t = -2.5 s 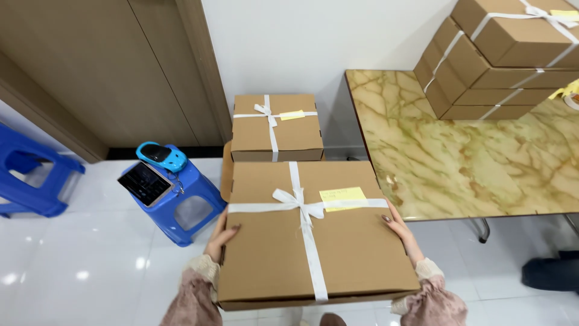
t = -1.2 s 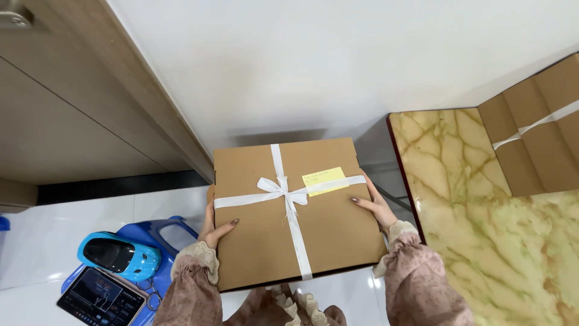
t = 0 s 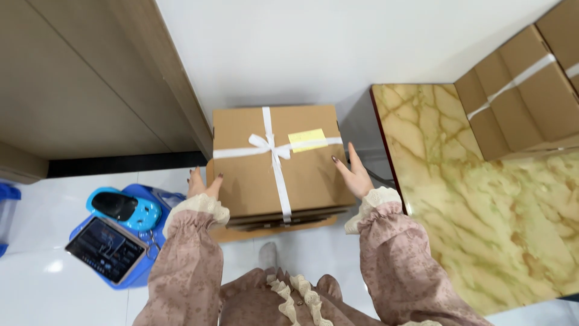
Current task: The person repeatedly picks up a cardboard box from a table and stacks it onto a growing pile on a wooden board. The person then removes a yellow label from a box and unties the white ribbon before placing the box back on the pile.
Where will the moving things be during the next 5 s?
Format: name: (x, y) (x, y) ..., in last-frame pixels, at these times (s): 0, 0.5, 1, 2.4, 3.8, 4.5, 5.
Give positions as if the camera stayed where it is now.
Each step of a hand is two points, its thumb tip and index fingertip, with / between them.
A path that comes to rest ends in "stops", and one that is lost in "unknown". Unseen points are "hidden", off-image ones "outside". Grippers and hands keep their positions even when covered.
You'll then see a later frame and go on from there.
cardboard box with white ribbon and yellow label: (279, 163) (272, 149) stops
left hand: (220, 173)/(197, 168) (260, 251)/(233, 238) outside/(250, 304) outside outside outside outside
right hand: (332, 157)/(349, 143) (360, 272)/(372, 236) outside/(374, 323) outside outside outside outside

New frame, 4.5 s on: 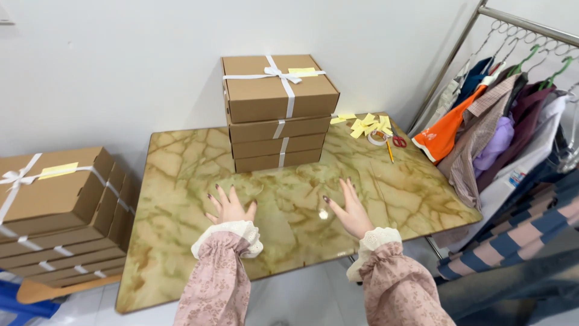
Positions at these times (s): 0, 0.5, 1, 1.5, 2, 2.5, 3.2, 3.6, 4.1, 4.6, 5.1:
cardboard box with white ribbon and yellow label: (279, 86) (279, 86) (279, 86) (279, 88) (281, 93) (284, 121) (298, 182) (338, 247) (337, 303) outside outside
left hand: (253, 204)/(232, 187) (236, 111)/(216, 109) (234, 77)/(219, 83) (239, 73)/(236, 79) (237, 76)/(234, 76) (225, 106)/(219, 103) (241, 186)/(228, 175) (274, 272)/(254, 253) outside/(237, 310) outside outside
right hand: (328, 200)/(339, 178) (331, 111)/(345, 99) (331, 63)/(337, 66) (328, 70)/(328, 75) (343, 81)/(340, 81) (355, 110)/(352, 110) (372, 171)/(368, 163) (413, 226)/(403, 212) (419, 282)/(404, 256) outside outside

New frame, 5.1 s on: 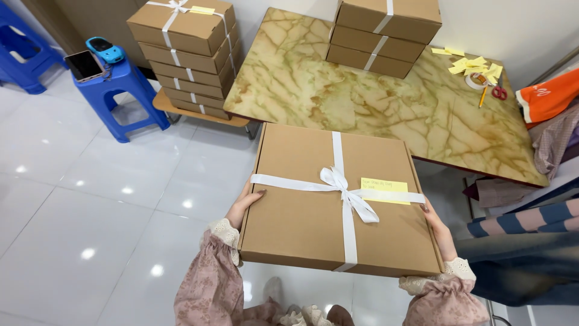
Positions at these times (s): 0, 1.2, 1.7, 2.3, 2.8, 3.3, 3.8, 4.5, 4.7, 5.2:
cardboard box with white ribbon and yellow label: (339, 197) (234, 164) (211, 138) (158, 122) (120, 99) (148, 57) (173, 25) (197, 25) (195, 22) (193, 18)
left hand: (268, 193)/(259, 170) (116, 133)/(126, 118) (103, 112)/(110, 101) (33, 88)/(50, 80) outside/(18, 49) (49, 10)/(62, 9) outside outside/(150, 2) outside outside
right hand: (419, 208)/(416, 189) (282, 163)/(295, 151) (241, 121)/(256, 114) (175, 106)/(191, 96) (118, 76)/(141, 71) (149, 28)/(169, 28) outside outside outside outside

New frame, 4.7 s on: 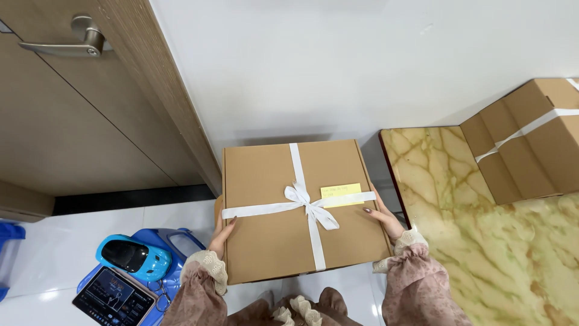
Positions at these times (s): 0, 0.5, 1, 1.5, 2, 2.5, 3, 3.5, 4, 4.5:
cardboard box with white ribbon and yellow label: (301, 208) (302, 205) (298, 198) (285, 184) stops
left hand: (240, 216)/(225, 204) (237, 219)/(217, 205) (260, 255)/(237, 222) outside outside outside outside outside outside outside
right hand: (362, 209)/(370, 185) (363, 206)/(378, 194) (348, 260)/(366, 229) outside outside outside outside outside outside outside

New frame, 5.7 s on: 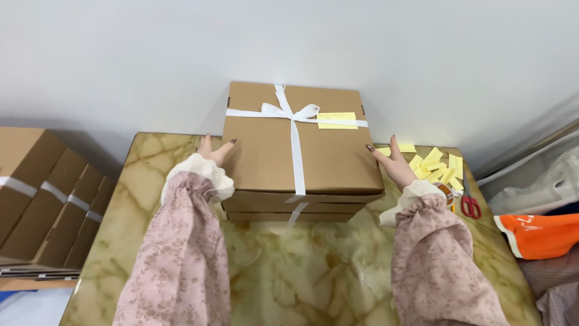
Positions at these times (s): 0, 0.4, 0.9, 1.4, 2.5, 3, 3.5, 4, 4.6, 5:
cardboard box with white ribbon and yellow label: (299, 140) (298, 141) (299, 148) (307, 181) outside outside outside hidden hidden outside
left hand: (236, 146)/(207, 137) (254, 129)/(235, 123) (254, 131)/(237, 123) (245, 180)/(226, 156) outside outside unknown
right hand: (368, 151)/(393, 137) (355, 135)/(358, 133) (360, 142)/(360, 140) (384, 186)/(388, 170) outside outside unknown

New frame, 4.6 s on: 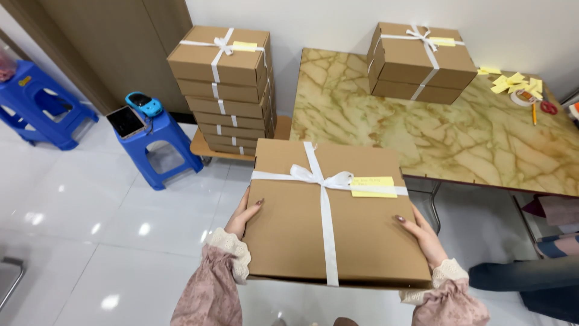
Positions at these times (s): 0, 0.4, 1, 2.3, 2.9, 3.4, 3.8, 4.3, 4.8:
cardboard box with white ribbon and yellow label: (330, 211) (313, 192) (256, 157) (192, 59) (208, 27) (209, 26) (213, 32) stops
left hand: (274, 197)/(258, 180) (241, 180)/(238, 167) (180, 142)/(182, 133) (133, 30)/(137, 32) (166, 8)/(167, 13) outside/(172, 6) (175, 12)/(173, 19) (173, 24)/(165, 20) (177, 72)/(167, 62)
right hand: (393, 217)/(402, 198) (372, 190)/(374, 173) (290, 150)/(305, 140) (195, 30)/(222, 35) outside outside outside/(230, 1) (206, 15)/(223, 10) (191, 56)/(208, 49)

